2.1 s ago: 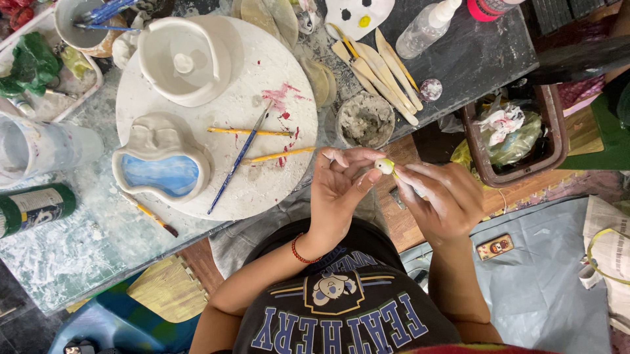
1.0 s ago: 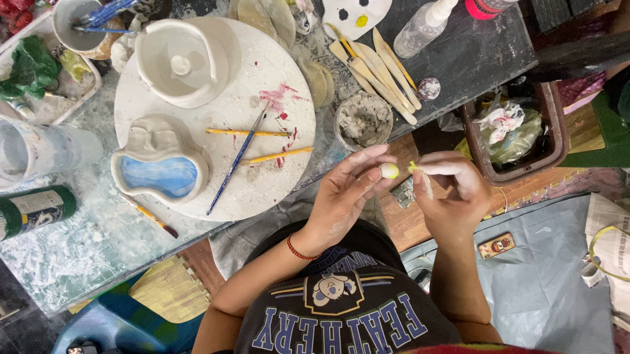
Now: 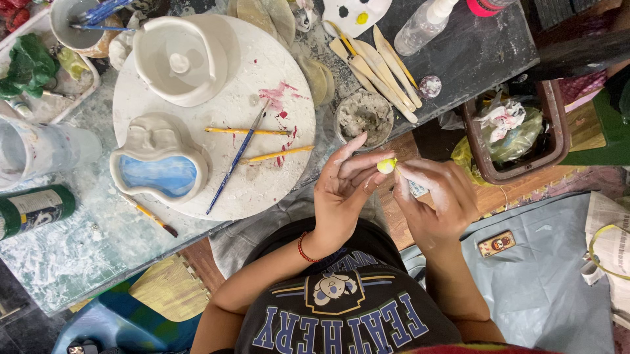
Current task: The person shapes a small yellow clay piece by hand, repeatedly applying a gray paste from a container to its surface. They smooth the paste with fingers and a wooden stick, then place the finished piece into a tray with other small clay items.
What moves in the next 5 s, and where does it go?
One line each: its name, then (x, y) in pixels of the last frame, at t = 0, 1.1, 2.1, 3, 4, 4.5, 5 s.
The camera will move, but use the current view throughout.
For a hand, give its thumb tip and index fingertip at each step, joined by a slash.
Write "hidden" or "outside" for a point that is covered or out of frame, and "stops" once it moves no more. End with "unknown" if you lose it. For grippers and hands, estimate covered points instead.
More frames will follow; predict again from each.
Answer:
small white clay ball: (385, 166) (388, 174) (387, 181) (391, 178) (482, 150) (493, 164) (470, 184)
thin yellow scrap: (393, 162) (396, 180) (406, 187) (407, 174) hidden hidden hidden
left hand: (377, 180)/(362, 136) (377, 178)/(390, 157) (383, 191)/(391, 168) (384, 189)/(390, 166) (482, 151)/(486, 145) (489, 163)/(491, 151) (455, 189)/(466, 166)
right hand: (396, 171)/(406, 167) (404, 184)/(409, 176) (415, 190)/(420, 184) (404, 184)/(417, 181) (525, 160)/(533, 157) (491, 178)/(506, 161) (466, 195)/(483, 177)

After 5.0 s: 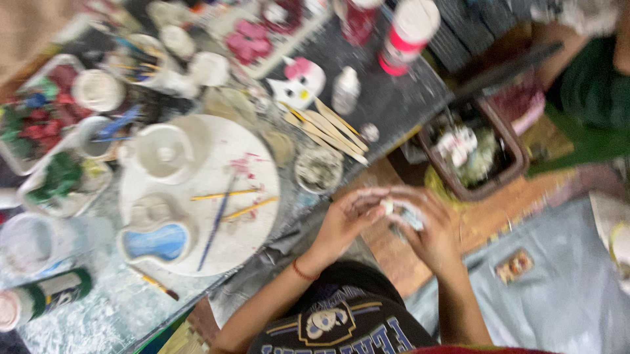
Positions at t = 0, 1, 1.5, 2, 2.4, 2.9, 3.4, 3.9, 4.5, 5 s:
small white clay ball: (387, 206) (323, 121) (309, 123) hidden hidden hidden hidden hidden hidden hidden
small red cup with white bits: hidden outside outside outside outside outside outside (16, 149) (11, 147) outside
left hand: (381, 213)/(386, 193) (252, 204)/(262, 181) (199, 229)/(207, 227) (8, 305)/outside outside (3, 185)/(2, 178) outside (7, 175)/outside (1, 163)/outside outside
right hand: (388, 216)/(392, 198) (332, 132)/(331, 115) (334, 149)/(335, 132) (231, 166)/(204, 140) (14, 175)/(8, 161) (39, 123)/(45, 122) (38, 132)/(14, 123) (14, 154)/outside (3, 167)/outside outside

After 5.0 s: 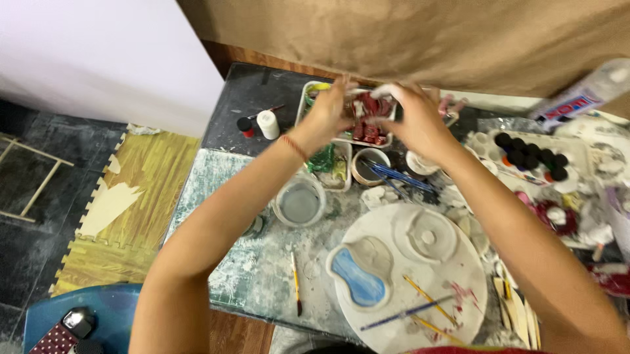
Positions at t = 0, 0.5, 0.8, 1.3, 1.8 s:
small red cup with white bits: (362, 104) (511, 289) outside outside outside
left hand: (342, 75)/(358, 84) (498, 264)/(517, 274) (608, 333)/(620, 350) outside outside
right hand: (369, 124)/(375, 95) (537, 337)/(551, 282) outside outside outside

